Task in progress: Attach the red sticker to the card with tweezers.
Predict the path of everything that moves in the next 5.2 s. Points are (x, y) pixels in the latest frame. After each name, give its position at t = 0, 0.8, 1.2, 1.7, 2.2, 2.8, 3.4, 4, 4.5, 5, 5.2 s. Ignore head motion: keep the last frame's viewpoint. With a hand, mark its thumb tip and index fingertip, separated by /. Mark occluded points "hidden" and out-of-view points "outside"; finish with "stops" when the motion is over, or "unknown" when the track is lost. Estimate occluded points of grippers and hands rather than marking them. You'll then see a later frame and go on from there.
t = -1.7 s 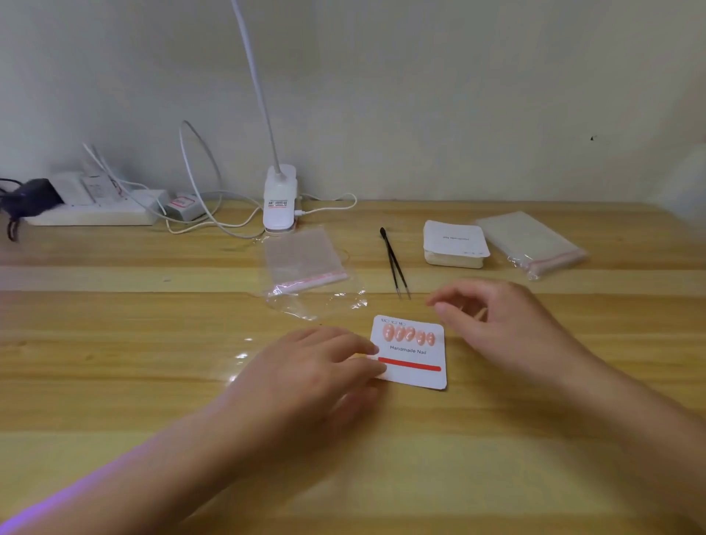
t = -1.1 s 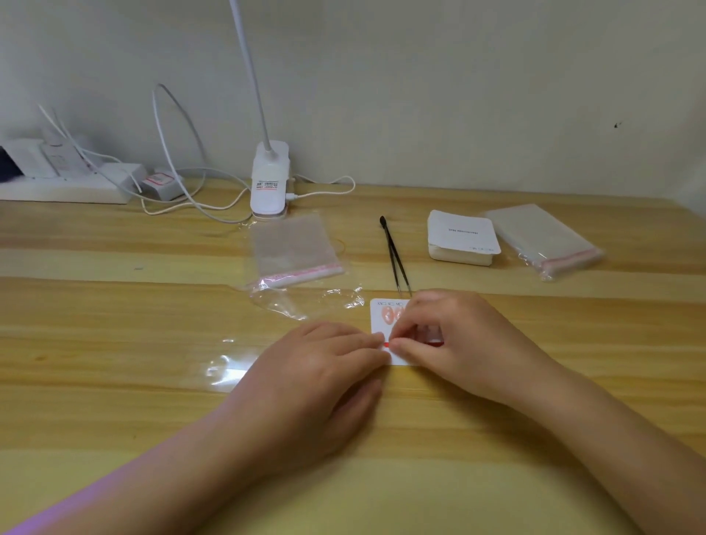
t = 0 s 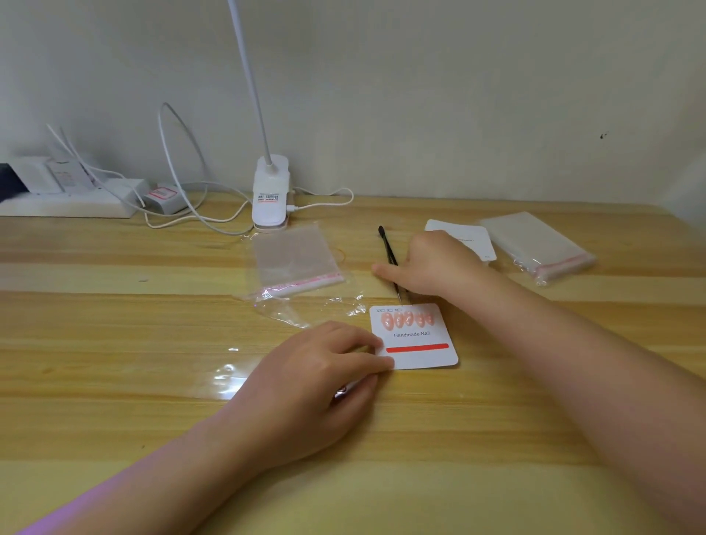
black tweezers: (389, 253) (493, 369) (490, 388) (485, 392) (488, 390) (494, 384) (500, 383) (483, 393) (484, 389) (488, 392) (497, 388)
left hand: (375, 382)/(392, 369) (372, 375)/(393, 366) (370, 374)/(395, 363) (369, 372)/(395, 361) (369, 372)/(395, 361) (371, 372)/(394, 361) (373, 369)/(387, 352) (368, 365)/(381, 342) (366, 366)/(383, 357) stops
right hand: (373, 259)/(414, 270) (418, 352)/(433, 343) (416, 370)/(427, 360) (414, 372)/(427, 374) (416, 368)/(430, 373) (422, 364)/(431, 352) (422, 363)/(438, 356) (413, 368)/(422, 359) (415, 363)/(433, 366) (422, 360)/(430, 360) (433, 356)/(442, 357)

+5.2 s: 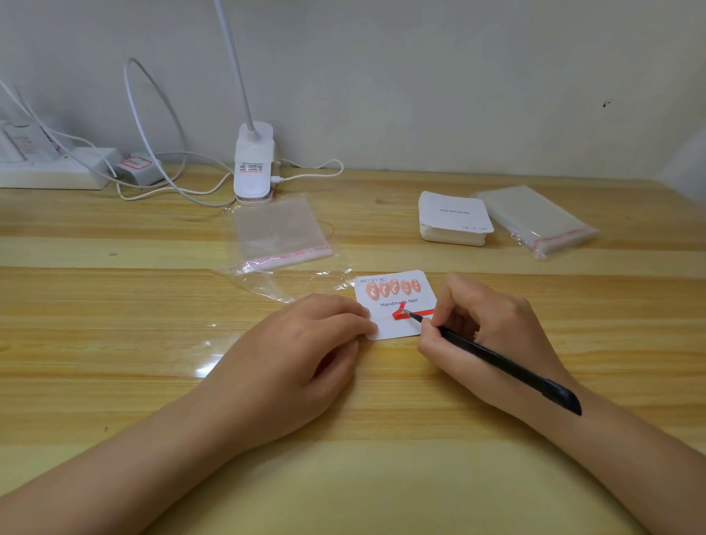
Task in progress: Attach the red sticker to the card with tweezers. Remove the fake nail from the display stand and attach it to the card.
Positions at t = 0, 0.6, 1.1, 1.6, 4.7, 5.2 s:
black tweezers: (496, 361) (537, 333) (558, 316) (603, 274) hidden hidden
red sticker strip: (409, 313) (437, 297) (479, 271) (461, 248) stops
right hand: (427, 330)/(437, 329) (464, 302)/(483, 306) (493, 281)/(509, 285) (505, 259)/(521, 266) unknown

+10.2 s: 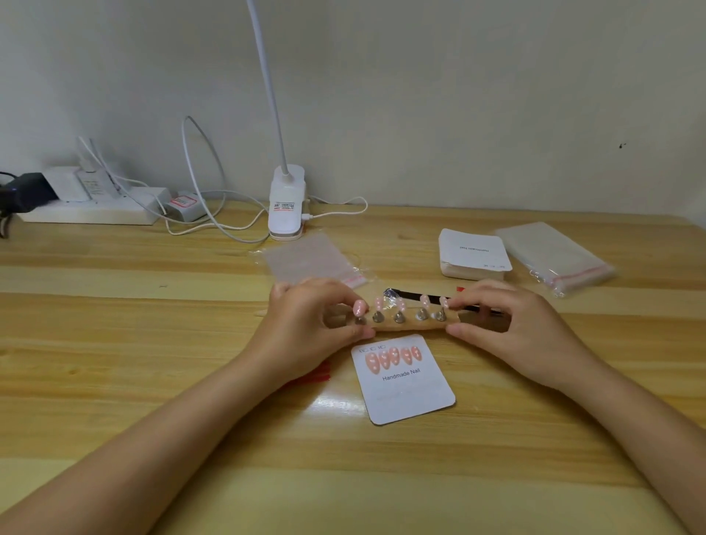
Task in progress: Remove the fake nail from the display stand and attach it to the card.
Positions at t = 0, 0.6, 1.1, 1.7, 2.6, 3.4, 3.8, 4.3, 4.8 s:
white nail display card: (402, 378) (402, 378) (402, 378) (402, 378) (402, 378) (387, 369) stops
wooden nail display stand: (404, 323) (403, 324) (398, 324) (376, 323) (398, 328) stops
pink fake nail: (360, 308) (363, 310) (364, 310) (364, 308) (404, 353) (379, 385) stops
left hand: (378, 332)/(368, 318) (372, 318)/(373, 309) (370, 316)/(370, 312) (373, 318)/(373, 312) (383, 393)/(375, 390) (366, 411)/(368, 414) stops
right hand: (442, 329)/(440, 306) (446, 321)/(431, 302) (376, 321)/(377, 305) (365, 300)/(370, 308) (403, 358)/(387, 343) (381, 382)/(376, 389) (379, 387)/(371, 389) (379, 385)/(376, 390) (382, 385)/(389, 400)

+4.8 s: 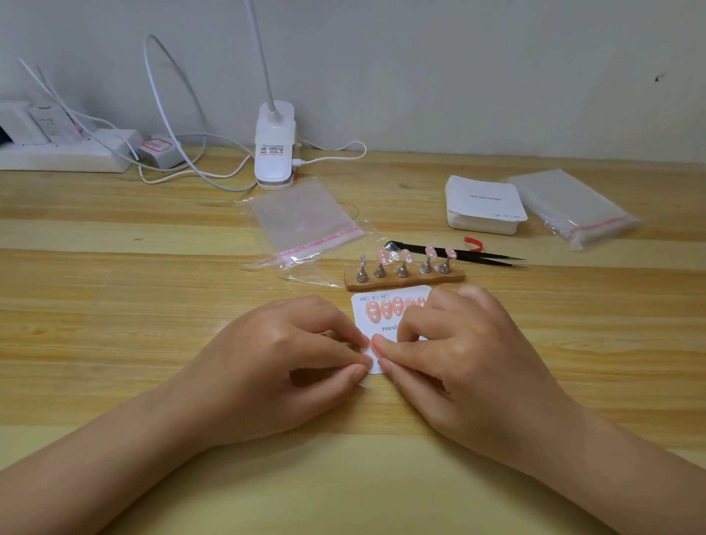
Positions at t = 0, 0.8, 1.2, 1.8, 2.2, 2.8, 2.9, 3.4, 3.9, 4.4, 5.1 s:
white nail display card: (388, 325) (401, 332) stops
pink fake nail: (383, 257) (383, 257) (383, 257) (382, 258) (381, 247) (409, 283) (409, 309) (394, 333) (389, 345) stops
left hand: (366, 365)/(371, 373) (372, 332)/(365, 341) (378, 283)/(376, 218) (385, 264)/(389, 228) (383, 267)/(386, 238) (386, 272)/(395, 200) (371, 256)/(390, 210) (383, 349)/(377, 343) (383, 356)/(379, 348) (384, 354)/(381, 354) (386, 353)/(381, 345)
right hand: (384, 343)/(391, 358) (404, 311)/(390, 313) (389, 274)/(380, 250) (385, 262)/(385, 254) (386, 236)/(389, 250) (413, 280)/(407, 282) (412, 311)/(403, 310) (404, 328)/(392, 329) (397, 341)/(387, 344) (397, 343)/(388, 345) (401, 347)/(392, 356)

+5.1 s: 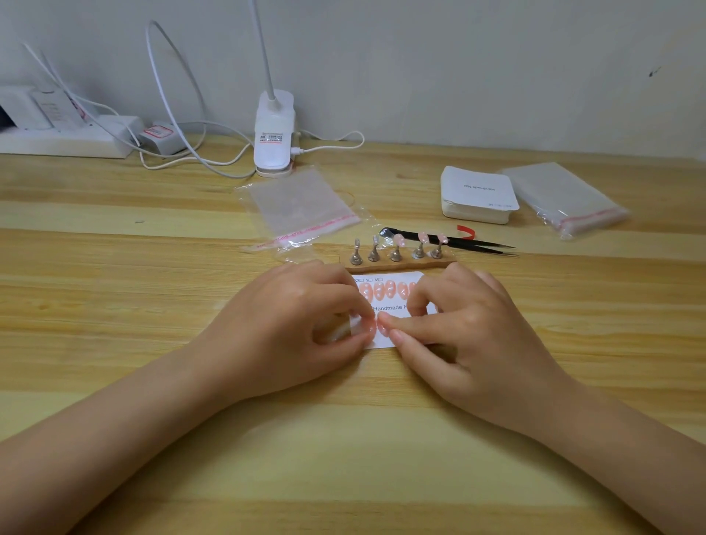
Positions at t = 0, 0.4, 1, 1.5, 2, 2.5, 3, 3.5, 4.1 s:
pink fake nail: (398, 239) (398, 239) (398, 239) (400, 239) (416, 207) (404, 299) (398, 320) stops
left hand: (376, 330)/(373, 324) (387, 326)/(384, 306) (400, 261)/(403, 214) (401, 249)/(403, 220) (404, 252)/(403, 208) (383, 314)/(380, 304) (384, 331)/(380, 324) (385, 332)/(381, 328) (382, 333)/(380, 330)
right hand: (391, 325)/(384, 335) (403, 297)/(386, 302) (405, 244)/(399, 235) (404, 238)/(399, 236) (410, 197)/(401, 206) (405, 304)/(395, 297) (400, 321)/(391, 322) (404, 319)/(396, 322) (413, 321)/(395, 329)

